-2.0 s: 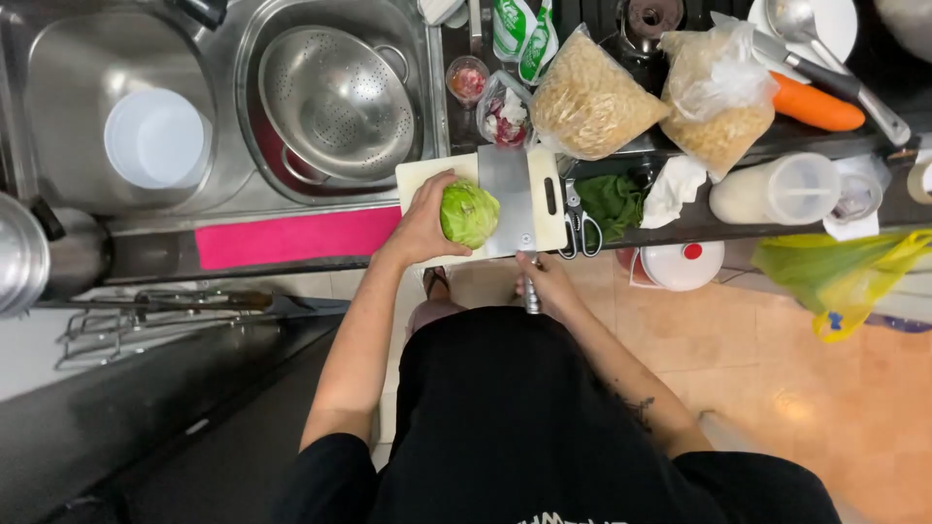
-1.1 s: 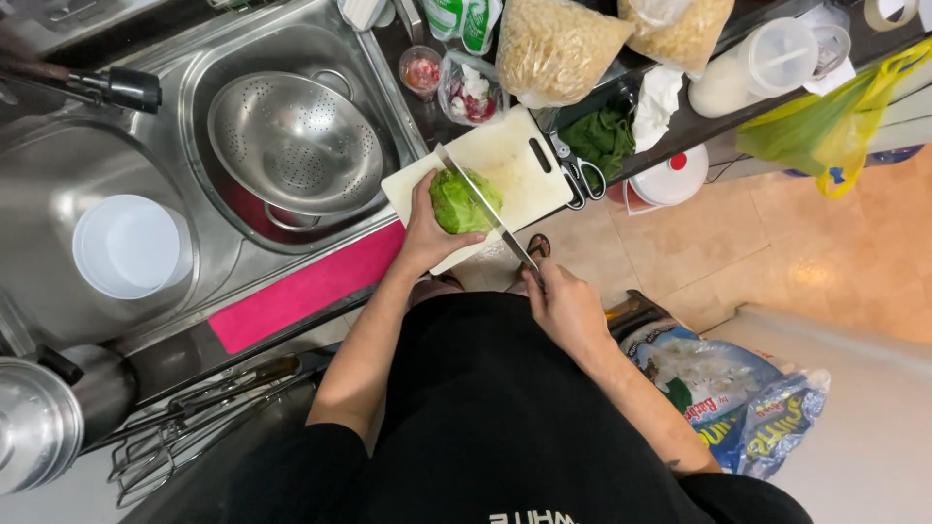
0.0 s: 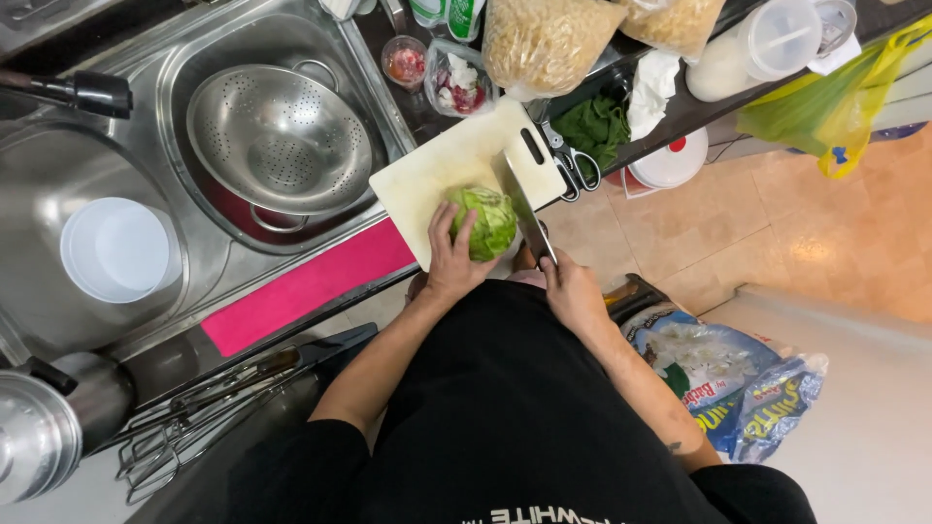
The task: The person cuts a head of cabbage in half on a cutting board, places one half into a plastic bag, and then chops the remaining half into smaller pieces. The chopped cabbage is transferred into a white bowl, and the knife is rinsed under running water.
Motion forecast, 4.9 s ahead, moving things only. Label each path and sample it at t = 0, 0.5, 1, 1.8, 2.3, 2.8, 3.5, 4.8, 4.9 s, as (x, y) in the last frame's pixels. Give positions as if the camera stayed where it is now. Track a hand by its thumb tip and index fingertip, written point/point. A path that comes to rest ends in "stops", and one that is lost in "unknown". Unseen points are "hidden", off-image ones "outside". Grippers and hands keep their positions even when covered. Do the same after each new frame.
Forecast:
steel cleaver: (523, 208) (524, 205) (523, 203) (527, 203) (527, 203) (501, 180) (480, 176) (471, 170) (472, 170)
green cabbage, main piece: (482, 223) (458, 205) (469, 213) (458, 224) (460, 188) (473, 186) stops
left hand: (502, 248)/(475, 208) (492, 232)/(434, 194) (489, 245)/(460, 198) (482, 246)/(440, 228) (462, 179)/(418, 194) (467, 188)/(440, 166) (463, 172)/(437, 157) (485, 186)/(453, 168) (483, 187)/(453, 168)
right hand: (545, 261)/(544, 255) (553, 258)/(550, 250) (556, 256)/(553, 246) (561, 254)/(559, 246) (564, 252)/(558, 247) (542, 239)/(538, 225) (520, 235)/(521, 224) (506, 218)/(513, 210) (506, 219)/(514, 212)

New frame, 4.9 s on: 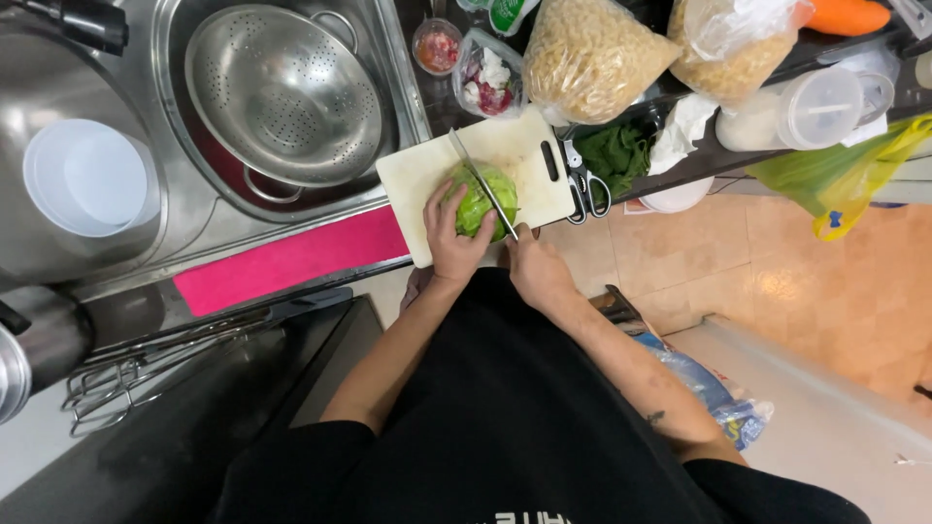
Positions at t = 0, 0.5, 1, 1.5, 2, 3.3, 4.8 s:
steel cleaver: (484, 185) (477, 181) (476, 178) (474, 177) (461, 185) (430, 214) (447, 217)
green cabbage, main piece: (482, 201) (475, 195) (473, 188) (461, 193) (438, 206) (379, 260) (407, 242)
left hand: (493, 209)/(466, 184) (479, 197)/(452, 173) (477, 193)/(450, 170) (475, 189)/(447, 165) (426, 204)/(413, 176) (375, 268)/(345, 224) (426, 255)/(385, 216)
right hand: (509, 244)/(517, 235) (504, 241)/(512, 240) (503, 240)/(512, 241) (504, 237)/(511, 233) (498, 235)/(506, 228) (478, 241)/(489, 214) (527, 226)/(542, 200)

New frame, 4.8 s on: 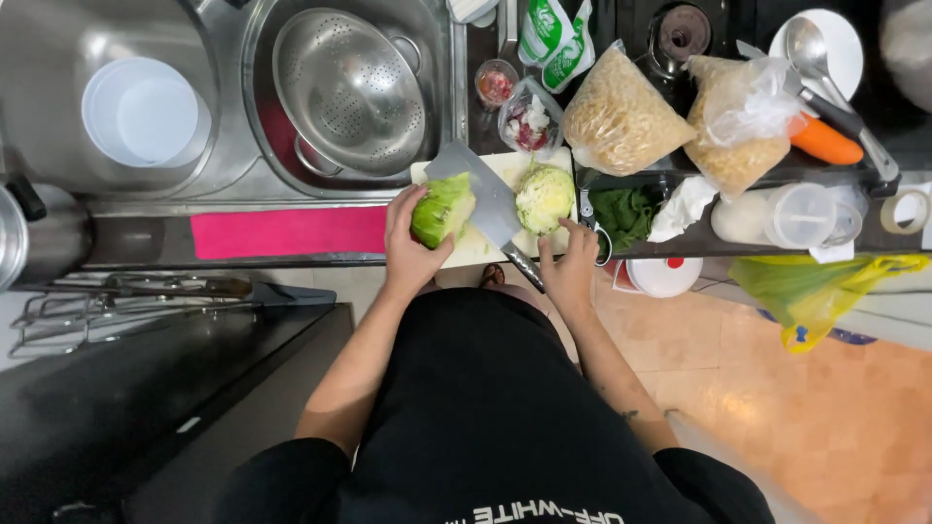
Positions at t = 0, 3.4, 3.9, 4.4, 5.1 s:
green cabbage, main piece: (443, 211) (457, 233) stops

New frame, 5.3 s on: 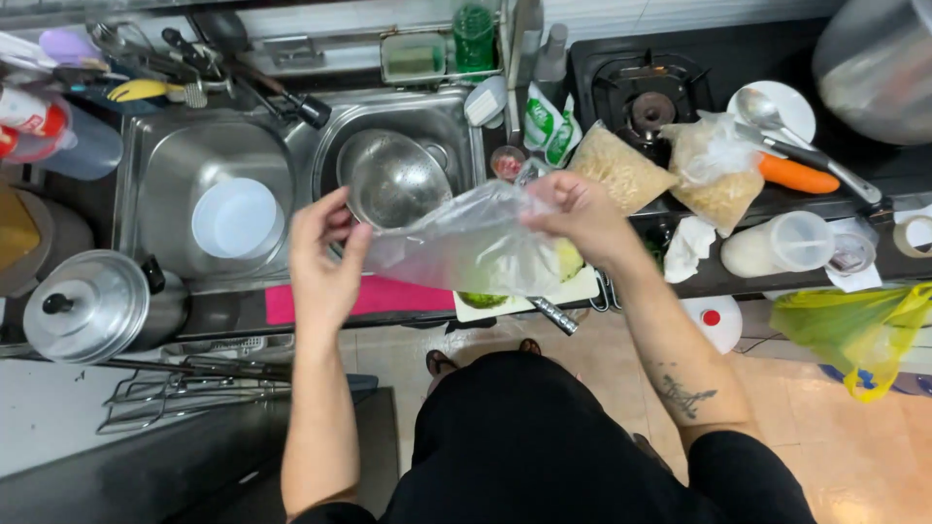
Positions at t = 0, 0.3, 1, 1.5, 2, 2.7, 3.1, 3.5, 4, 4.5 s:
green cabbage, main piece: (484, 285) (484, 285) (471, 278) (477, 293) (477, 311) (488, 293) (496, 295) (492, 280) (508, 254) (487, 250)
clear plastic bag: (463, 242) (436, 299) (348, 309) (391, 287) (429, 286) (436, 265) (450, 263) (472, 251) (484, 238) (481, 247)
left hand: (383, 233)/(366, 200) (443, 311)/(429, 301) (364, 325)/(346, 290) (402, 305)/(382, 259) (441, 326)/(445, 275) (450, 295)/(474, 263) (465, 296)/(493, 267) (486, 296)/(503, 280) (486, 290)/(483, 288) (478, 280)/(466, 277)
right hand: (514, 230)/(519, 190) (416, 301)/(430, 267) (467, 314)/(461, 254) (497, 287)/(470, 260) (519, 316)/(475, 286) (512, 292)/(491, 245) (513, 286)/(492, 255) (524, 273)/(506, 250) (552, 245)/(511, 236) (528, 245)/(498, 245)

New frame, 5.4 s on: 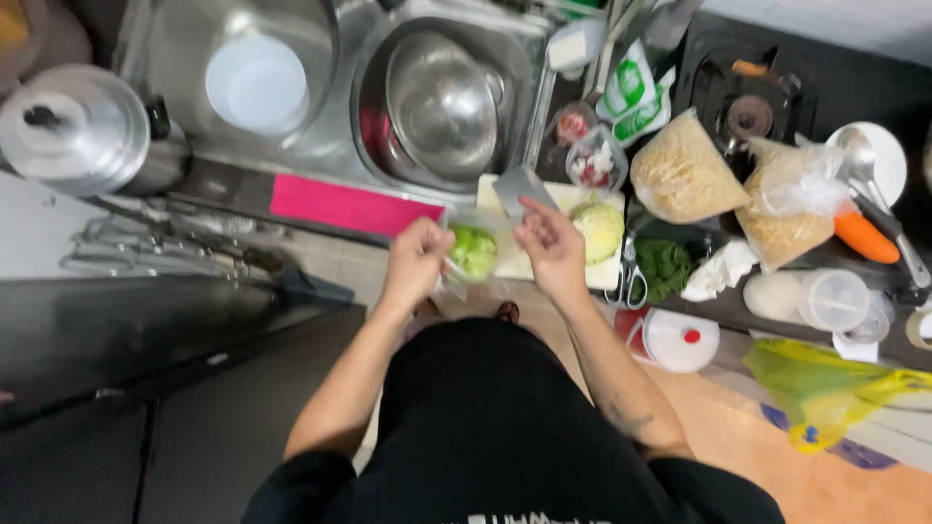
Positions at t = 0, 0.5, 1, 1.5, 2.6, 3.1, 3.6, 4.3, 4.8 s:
green cabbage, main piece: (472, 250) (457, 236) (390, 252) (301, 203) (287, 196) stops
smaller cabbage half: (596, 231) (596, 231) (596, 231) (596, 231) (598, 229) (588, 224) (589, 233) (600, 242) (579, 251)
clear plastic bag: (476, 247) (460, 230) (394, 247) (315, 204) (304, 197) stops
left hand: (452, 244)/(445, 257) (425, 221)/(415, 237) (411, 263)/(388, 218) (330, 216)/(317, 170) (403, 219)/(321, 183) (605, 215)/(559, 195) (584, 217)/(565, 215) (592, 218)/(594, 231) (583, 255)/(599, 238)
right hand: (518, 239)/(526, 209) (491, 258)/(525, 182) (401, 241)/(397, 247) (469, 228)/(488, 197) (607, 239)/(626, 235) (594, 251)/(616, 223) (607, 258)/(620, 235) (627, 241)/(627, 238) (636, 238)/(633, 237)

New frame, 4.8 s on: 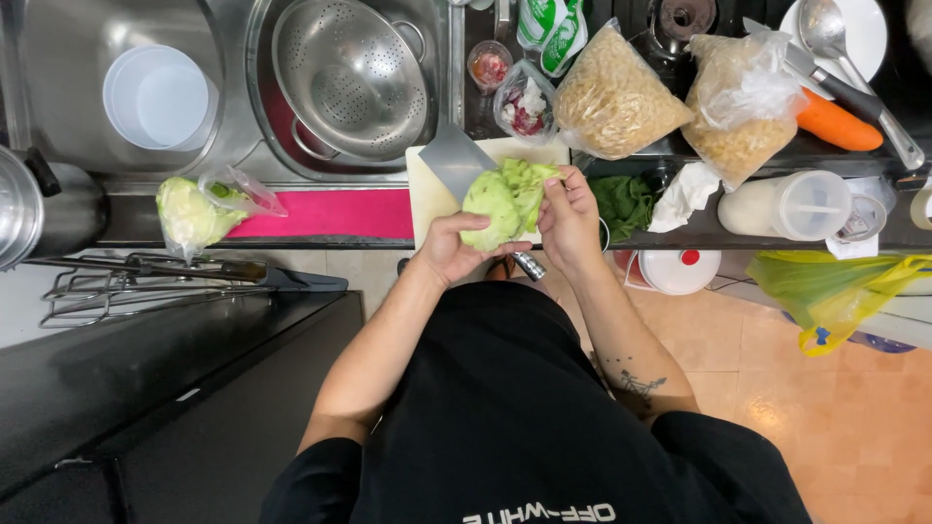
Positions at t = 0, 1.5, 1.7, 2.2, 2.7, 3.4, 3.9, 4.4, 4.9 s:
steel cleaver: (460, 166) (480, 180) (507, 193) (494, 185) (483, 194) (470, 188) (472, 186) (485, 184) (548, 183)
smaller cabbage half: (491, 210) (452, 209) (453, 201) (470, 194) (473, 191) stops
green outer cabbage leaf: (532, 186) (525, 100) stops
left hand: (487, 217)/(512, 190) (448, 238)/(451, 173) (444, 234)/(461, 196) (465, 218)/(476, 209) (470, 212)/(478, 202) (470, 206)/(474, 200) (473, 211)/(478, 206) (460, 218)/(465, 206) (519, 207)/(511, 167)
right hand: (556, 180)/(553, 179) (504, 242)/(504, 207) (517, 242)/(522, 214) (518, 248)/(517, 234) (513, 249)/(515, 240) (498, 238)/(505, 233) (499, 232)/(508, 229) (506, 227)/(512, 228) (568, 237)/(570, 235)

